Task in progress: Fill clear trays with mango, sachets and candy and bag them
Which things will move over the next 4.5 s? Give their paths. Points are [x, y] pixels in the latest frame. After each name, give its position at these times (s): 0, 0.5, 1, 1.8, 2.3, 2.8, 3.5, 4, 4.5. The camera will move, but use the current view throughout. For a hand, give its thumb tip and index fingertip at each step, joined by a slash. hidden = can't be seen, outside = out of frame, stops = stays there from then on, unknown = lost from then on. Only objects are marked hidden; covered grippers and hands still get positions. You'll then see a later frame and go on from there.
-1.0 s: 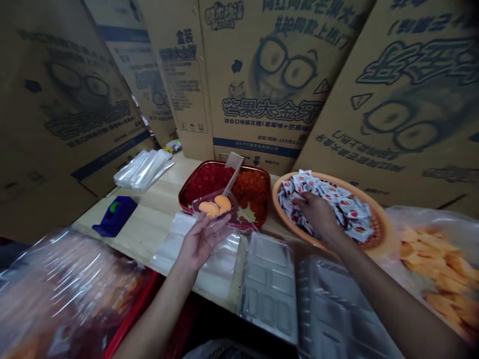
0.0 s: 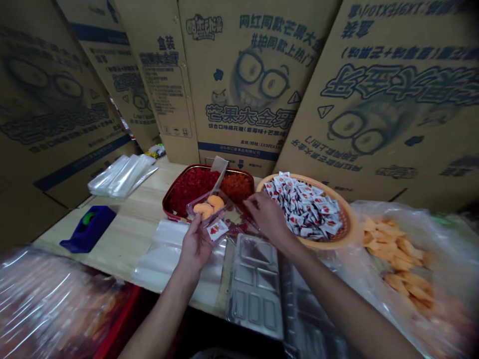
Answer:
clear tray with mango pieces: [217, 220] [214, 218] [205, 225] [160, 209] [163, 209] [165, 211] [169, 211] [176, 207] [174, 209]
white sachet with red print: [217, 229] [212, 229] [199, 234] [151, 215] [155, 212] [157, 214] [159, 214] [165, 210] [170, 212]
white sachet with red print: hidden [251, 194] [216, 221] [166, 204] [169, 202] [171, 203] [175, 203] [181, 200] [183, 201]
red gummy candy: hidden hidden hidden hidden [175, 199] [180, 223] [184, 222] [190, 220] hidden
orange gummy candies: hidden hidden hidden hidden hidden hidden hidden [210, 195] [177, 209]
left hand: [202, 213]/[212, 208] [197, 212]/[211, 207] [185, 216]/[199, 213] [139, 208]/[149, 203] [144, 205]/[155, 200] [145, 207]/[152, 203] [148, 206]/[155, 202] [155, 202]/[163, 199] [159, 202]/[168, 200]
right hand: [245, 200]/[244, 203] [255, 198]/[251, 198] [223, 214]/[217, 211] [187, 195]/[189, 193] [174, 202]/[177, 196] [184, 190]/[179, 182] [222, 216]/[220, 209] [207, 202]/[211, 196] [174, 218]/[175, 215]

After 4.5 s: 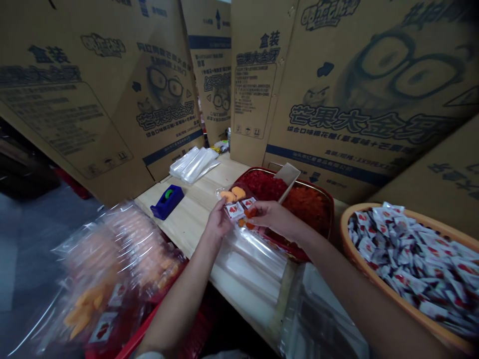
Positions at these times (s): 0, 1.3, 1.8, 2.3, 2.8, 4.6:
clear tray with mango pieces: [239, 208] [244, 211] [241, 211] [242, 212] [242, 207] [229, 235]
white sachet with red print: [234, 210] [235, 210] [235, 210] [235, 211] [230, 208] [216, 233]
white sachet with red print: [249, 203] [251, 203] [251, 205] [250, 205] [246, 201] [238, 225]
red gummy candy: hidden [257, 228] hidden hidden hidden [240, 260]
orange gummy candies: [250, 212] [251, 220] [242, 224] [243, 223] [238, 221] [223, 256]
left hand: [226, 198]/[235, 199] [226, 198]/[234, 198] [227, 198]/[236, 198] [226, 199]/[236, 199] [221, 196]/[230, 195] [210, 217]/[216, 216]
right hand: [247, 221]/[247, 218] [270, 216]/[269, 216] [256, 222]/[249, 218] [264, 211]/[256, 211] unknown

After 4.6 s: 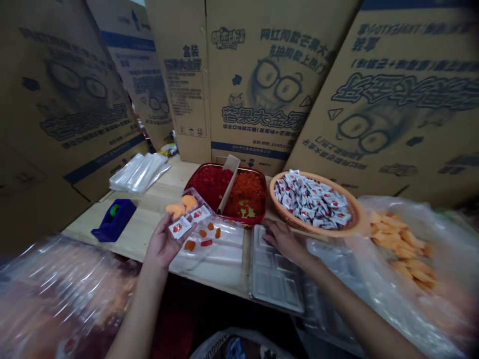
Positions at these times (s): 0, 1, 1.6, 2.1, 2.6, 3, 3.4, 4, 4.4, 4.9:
clear tray with mango pieces: [192, 225] [214, 263] [229, 272] [266, 251] [292, 246] [298, 242] [294, 216] [273, 184] [266, 185] [259, 197]
white sachet with red print: [180, 227] [197, 262] [214, 271] [249, 245] [280, 239] [288, 233] [286, 208] [269, 173] [261, 178] [252, 194]
white sachet with red print: [198, 214] [217, 253] [237, 264] [272, 245] [303, 241] [313, 239] [310, 218] [289, 188] [280, 191] [274, 204]
red gummy candy: [207, 242] [222, 294] [248, 289] [270, 285] [297, 279] [302, 274] [289, 243] hidden hidden hidden
orange gummy candies: [190, 245] [204, 289] [219, 301] [252, 271] [279, 262] [285, 258] [276, 227] [252, 187] [247, 196] [242, 208]
clear plastic tray lid: [275, 265] [262, 265] [230, 276] [266, 256] [295, 249] [303, 246] [299, 220] [279, 186] [272, 186] [263, 198]
clear plastic bag: hidden hidden [207, 250] [207, 250] [207, 250] [228, 229] [231, 249] [235, 245] [240, 246] [241, 248]
left hand: [170, 216]/[176, 212] [191, 244]/[201, 245] [213, 261]/[213, 244] [219, 233]/[221, 224] [218, 242]/[219, 242] [222, 236]/[215, 231] [230, 237]/[228, 230] [244, 251]/[231, 237] [245, 252]/[232, 239] [239, 245]/[226, 235]

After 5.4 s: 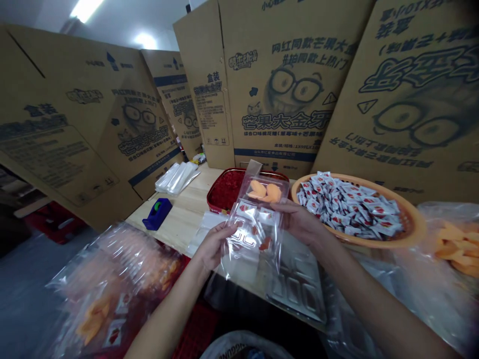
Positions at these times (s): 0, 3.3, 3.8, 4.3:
clear tray with mango pieces: [258, 217] [104, 328] [111, 324] [96, 352]
clear plastic tray lid: [258, 217] [104, 328] [111, 324] [96, 352]
clear plastic bag: [252, 239] [101, 331] [109, 326] [91, 354]
red crate of bagged trays: [120, 291] [120, 291] [117, 305] [103, 318]
left hand: [238, 228]/[239, 226] outside [144, 321]/[148, 321] outside
right hand: [270, 206]/[263, 198] [239, 297]/[233, 282] unknown

